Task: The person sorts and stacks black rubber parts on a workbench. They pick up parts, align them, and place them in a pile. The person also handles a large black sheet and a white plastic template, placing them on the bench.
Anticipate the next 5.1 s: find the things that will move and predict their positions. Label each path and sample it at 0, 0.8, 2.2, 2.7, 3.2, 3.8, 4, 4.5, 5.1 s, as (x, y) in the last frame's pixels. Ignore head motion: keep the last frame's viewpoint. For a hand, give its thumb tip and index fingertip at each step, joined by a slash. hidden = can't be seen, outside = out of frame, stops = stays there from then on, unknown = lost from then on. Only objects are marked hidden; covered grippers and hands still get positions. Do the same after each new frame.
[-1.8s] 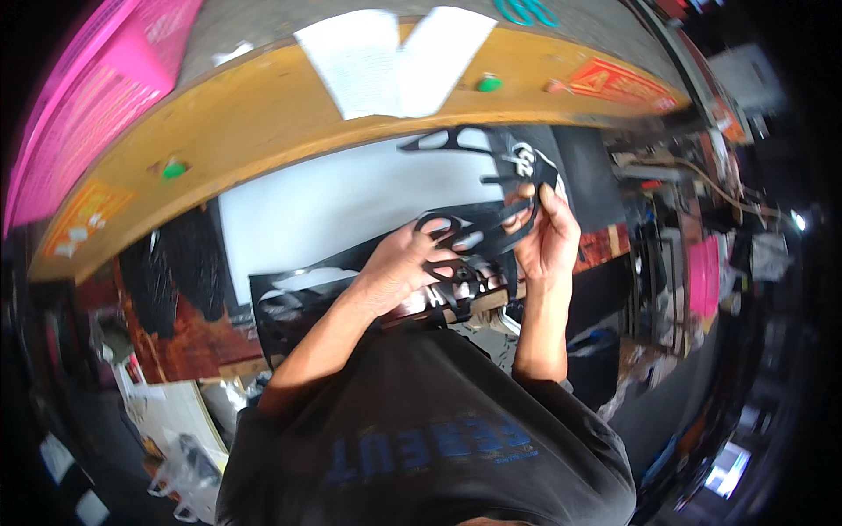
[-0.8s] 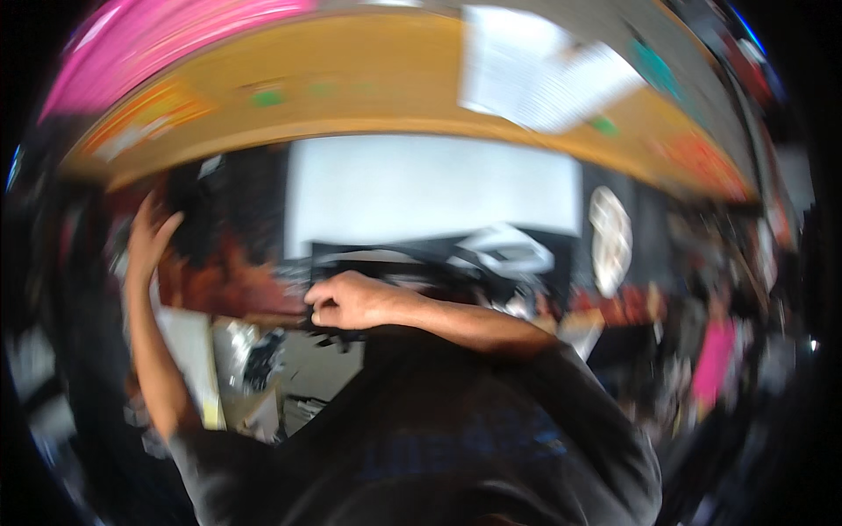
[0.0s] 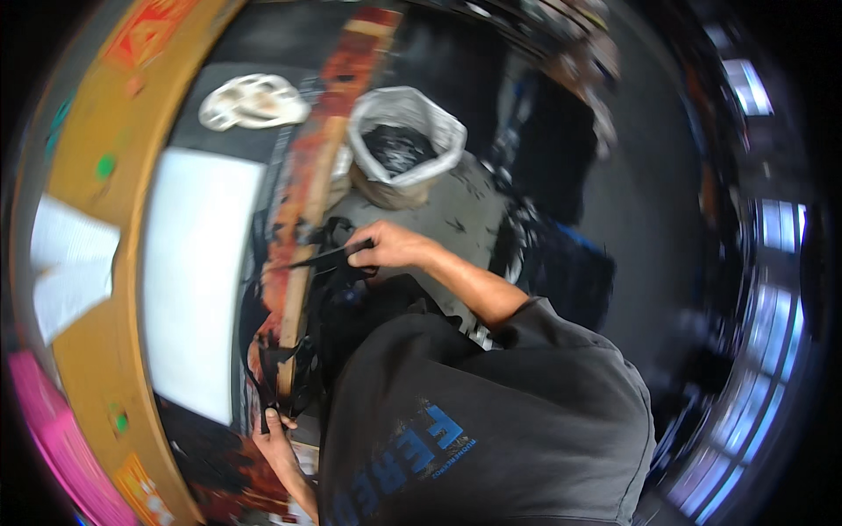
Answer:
black perforated offcut sheet: (283, 322) (296, 362) (692, 303) (633, 309) (572, 299) hidden hidden hidden hidden
black slotted rubber piece: hidden hidden hidden hidden hidden (236, 473) (236, 473) (236, 473) outside
left hand: (269, 408)/(280, 413) (170, 452)/(173, 440) (729, 253)/(721, 235) (604, 235)/(609, 229) (321, 353)/(320, 368) (304, 449)/(300, 443) (278, 452)/(269, 451) (277, 461)/(275, 458) (240, 482)/(248, 471)
right hand: (353, 261)/(348, 252) (285, 182)/(284, 181) (729, 400)/(728, 400) (609, 396)/(611, 394) (504, 336)/(504, 340) (362, 332)/(355, 324) (277, 422)/(269, 420) (251, 453)/(255, 439) (187, 518)/(195, 520)

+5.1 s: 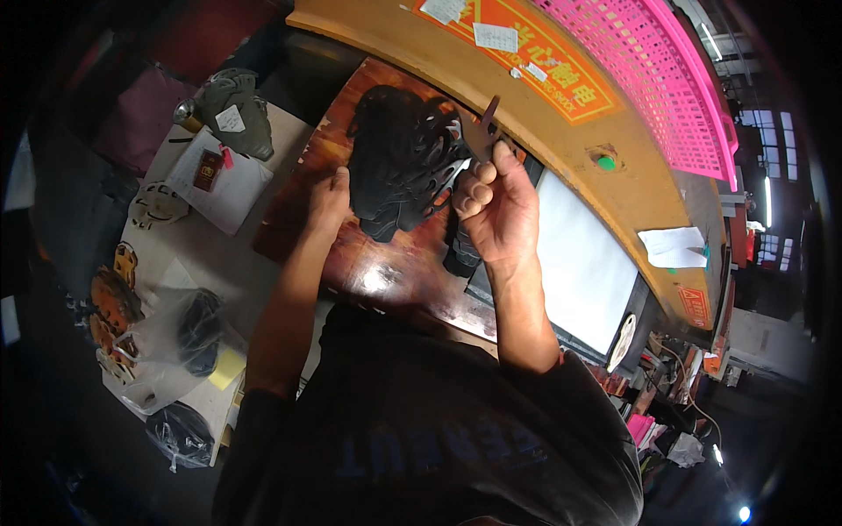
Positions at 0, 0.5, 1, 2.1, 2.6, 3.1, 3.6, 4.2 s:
stack of black slotted rubber pieces: (401, 158) (399, 161) (396, 156) (393, 157) (396, 150) (405, 160) (387, 205) (378, 205)
black slotted rubber piece: (479, 134) (428, 183) hidden hidden hidden hidden hidden hidden
left hand: (341, 169)/(349, 190) (381, 174)/(347, 158) (366, 172)/(349, 163) (342, 135)/(337, 145) (377, 165)/(362, 148) (359, 189)/(351, 175) (361, 202)/(369, 195) (390, 232)/(381, 204)
right hand: (507, 148)/(501, 165) (401, 225)/(397, 234) (421, 207)/(425, 214) (402, 219)/(400, 219) (393, 183)/(400, 177) (413, 203)/(437, 185) (395, 233)/(404, 210) (374, 250)/(404, 196)

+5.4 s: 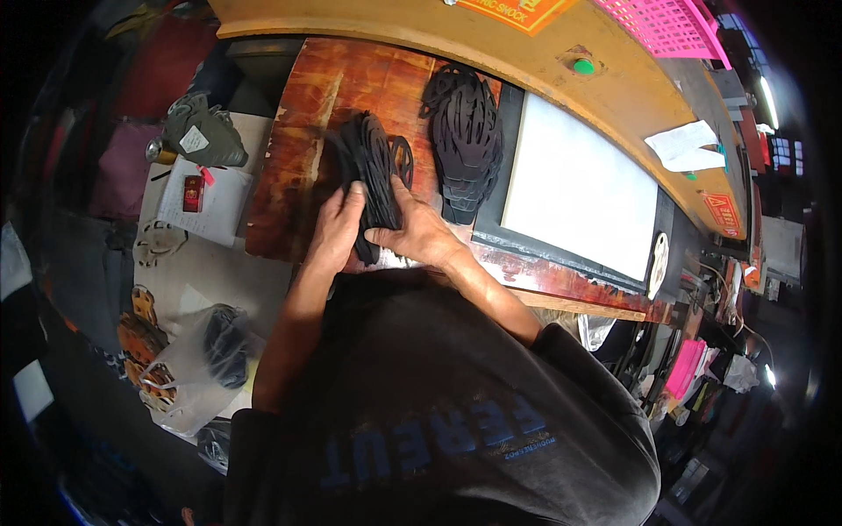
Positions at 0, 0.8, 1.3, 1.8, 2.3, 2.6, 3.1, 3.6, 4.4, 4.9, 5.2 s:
stack of black slotted rubber pieces: (371, 178) (400, 154) (364, 154) (385, 172) (377, 150) (384, 156) (381, 189) (352, 192) (371, 170) (364, 159) (354, 163)
left hand: (359, 182)/(370, 181) (356, 162)/(375, 162) (366, 178)/(363, 146) (393, 199)/(367, 157) (376, 176)/(352, 143) (375, 198)/(369, 167) (356, 224)/(332, 191) (350, 204)/(346, 197) (394, 239)/(354, 202) (410, 225)/(361, 184) (401, 221)/(341, 187)
right hand: (377, 231)/(402, 174) (394, 173)/(425, 153) (404, 192)/(398, 166) (404, 179)/(401, 155) (385, 178)/(388, 155) (416, 150)/(400, 126) (427, 131)/(383, 140) (445, 133)/(401, 142) (376, 194)/(391, 150) (382, 190)/(382, 171) (371, 202)/(370, 179)

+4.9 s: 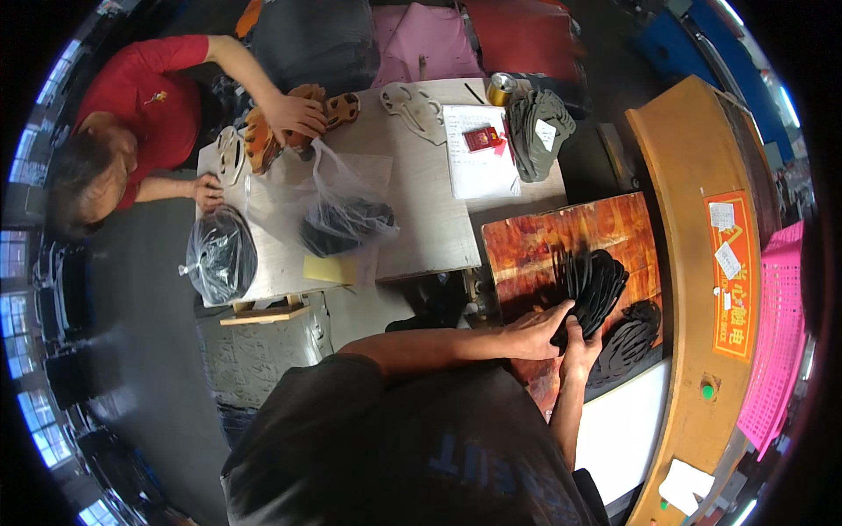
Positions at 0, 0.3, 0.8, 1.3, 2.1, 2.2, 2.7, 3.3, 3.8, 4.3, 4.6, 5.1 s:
left hand: (556, 350)/(568, 298) (555, 342)/(562, 285) (521, 440)/(528, 430) outside outside outside outside outside outside outside (319, 464)/(344, 448) (356, 387)/(348, 381)

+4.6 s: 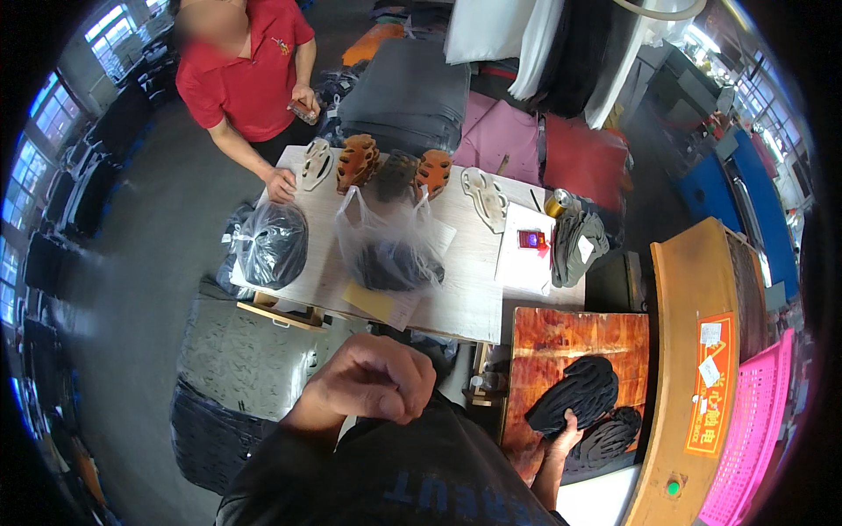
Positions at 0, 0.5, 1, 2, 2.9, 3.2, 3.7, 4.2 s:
left hand: (399, 415)/(417, 412) (353, 411)/(346, 405) (338, 436)/(348, 424) (380, 330)/(370, 301) (381, 326)/(355, 290) stops

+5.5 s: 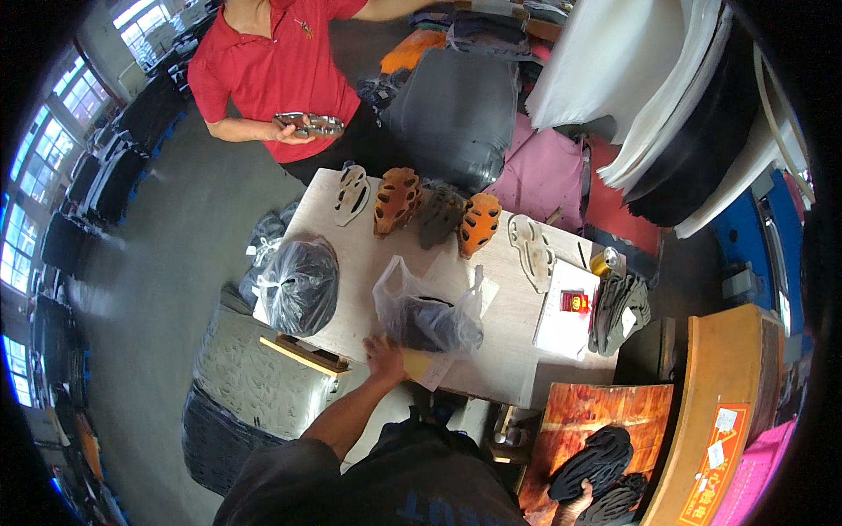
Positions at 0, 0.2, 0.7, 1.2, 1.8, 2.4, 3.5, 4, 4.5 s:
left hand: (405, 376)/(389, 336) (405, 376)/(385, 335) (406, 373)/(385, 334) (402, 372)/(387, 334) (394, 369)/(389, 348) (361, 474)/(356, 471) (362, 437)/(356, 440) (381, 409)/(378, 414) (517, 467)/(519, 456)

